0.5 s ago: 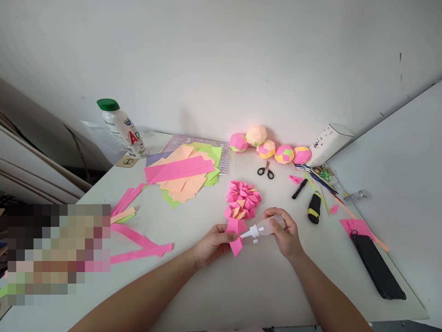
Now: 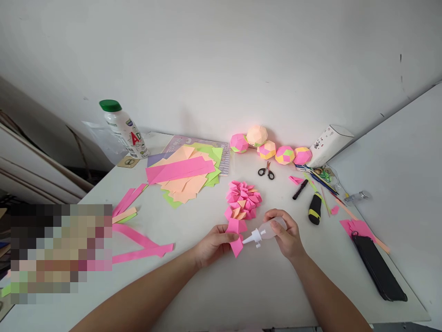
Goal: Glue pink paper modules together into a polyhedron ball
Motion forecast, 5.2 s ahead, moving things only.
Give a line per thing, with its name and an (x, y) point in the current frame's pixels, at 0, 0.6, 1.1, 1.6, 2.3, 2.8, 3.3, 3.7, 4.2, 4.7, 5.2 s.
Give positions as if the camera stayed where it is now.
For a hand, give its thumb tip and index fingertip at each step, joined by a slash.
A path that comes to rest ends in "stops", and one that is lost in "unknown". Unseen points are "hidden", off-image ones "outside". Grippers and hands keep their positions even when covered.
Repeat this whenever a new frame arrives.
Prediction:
small clear glue bottle: (268, 231) (268, 231) (267, 231) (268, 231) (269, 236) (270, 228) (267, 231) (269, 235) (271, 228) (274, 209) (262, 222)
pink folded paper module assembly: (236, 237) (237, 237) (237, 238) (237, 238) (237, 239) (237, 239) (237, 240) (237, 240) (237, 239) (233, 228) (233, 226)
left hand: (240, 237)/(241, 237) (240, 237)/(242, 238) (240, 238)/(242, 241) (241, 239)/(242, 241) (241, 239)/(241, 241) (239, 242)/(240, 242) (240, 242)/(241, 244) (241, 241)/(241, 243) (239, 240)/(239, 241) (235, 229)/(236, 232) (235, 227)/(238, 229)
right hand: (271, 222)/(268, 218) (273, 222)/(269, 218) (273, 225)/(268, 219) (273, 226)/(269, 221) (273, 231)/(269, 226) (275, 219)/(273, 217) (272, 225)/(269, 223) (272, 230)/(270, 228) (275, 218)/(273, 217) (274, 210)/(270, 207) (258, 222)/(255, 217)

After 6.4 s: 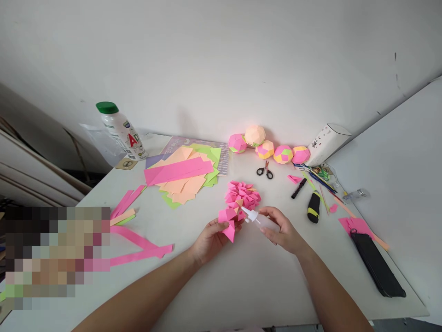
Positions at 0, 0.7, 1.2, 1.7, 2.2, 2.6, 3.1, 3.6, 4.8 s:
small clear glue bottle: (264, 222) (264, 225) (266, 229) (267, 228) (265, 232) (265, 230) (265, 230) (264, 232) (266, 229)
right hand: (262, 228)/(258, 213) (262, 231)/(261, 221) (264, 233)/(260, 223) (264, 233)/(261, 224) (263, 235)/(260, 226) (263, 234)/(260, 226) (263, 234)/(260, 226) (262, 237)/(258, 228) (264, 233)/(260, 224)

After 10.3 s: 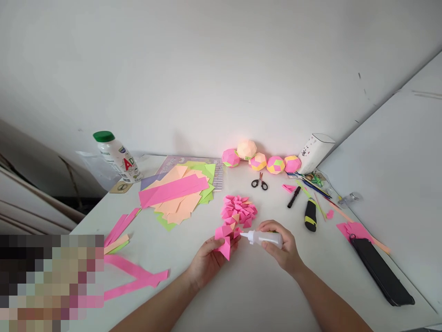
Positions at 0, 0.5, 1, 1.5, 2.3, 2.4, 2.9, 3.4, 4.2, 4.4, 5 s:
small clear glue bottle: (265, 239) (269, 245) (273, 243) (278, 229) (274, 213) stops
pink folded paper module assembly: (225, 241) (226, 242) (226, 241) (226, 241) (230, 251) (230, 253) (231, 254) (234, 256) (235, 258) stops
left hand: (225, 239)/(233, 232) (226, 239)/(233, 234) (226, 240)/(232, 229) (225, 239)/(233, 229) (229, 251)/(237, 251) (229, 252)/(239, 253) (229, 254)/(240, 253) (233, 259)/(241, 258) (234, 262)/(241, 260) stops
right hand: (264, 241)/(263, 235) (262, 245)/(260, 239) (264, 242)/(263, 236) (271, 227)/(266, 221) (275, 215)/(276, 209) (275, 216)/(275, 209) (247, 263)/(245, 261) (250, 251)/(251, 256) (249, 255)/(251, 261) stops

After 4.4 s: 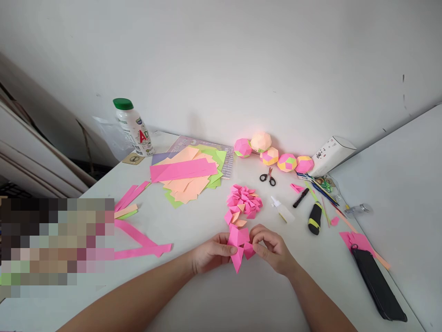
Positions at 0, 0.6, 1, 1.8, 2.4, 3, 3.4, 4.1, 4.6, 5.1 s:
left hand: (239, 250)/(246, 249) (239, 251)/(246, 251) (240, 253)/(246, 254) (242, 242)/(246, 249) (241, 238)/(246, 244) (244, 242)/(252, 248) (239, 230)/(250, 237) (244, 243)/(249, 244) (242, 242)/(243, 241) (242, 239)/(244, 244)
right hand: (254, 245)/(256, 252) (254, 247)/(256, 254) (254, 246)/(256, 254) (251, 247)/(252, 253) (248, 248)/(247, 242) (248, 242)/(251, 247) (250, 243)/(254, 248) (249, 239)/(243, 230) (248, 245)/(244, 241) (248, 244)/(245, 250)

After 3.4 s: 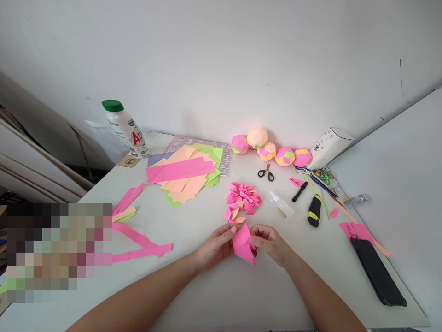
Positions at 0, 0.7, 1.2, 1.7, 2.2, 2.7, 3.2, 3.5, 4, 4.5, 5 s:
left hand: (237, 227)/(249, 233) (243, 239)/(248, 240) (241, 238)/(242, 238) (241, 235)/(243, 240) (238, 231)/(237, 240) (238, 232)/(237, 240) (238, 229)/(240, 241) (239, 229)/(237, 242) (239, 230)/(238, 242) (239, 230)/(240, 241) (242, 231)/(244, 247)
right hand: (249, 238)/(253, 244) (248, 235)/(242, 226) (247, 241)/(244, 237) (247, 240)/(245, 246) (247, 237)/(246, 248) (248, 237)/(250, 251) (248, 239)/(249, 251) (247, 239)/(249, 250) (247, 240)/(245, 250) (245, 241)/(243, 246) (245, 238)/(249, 248)

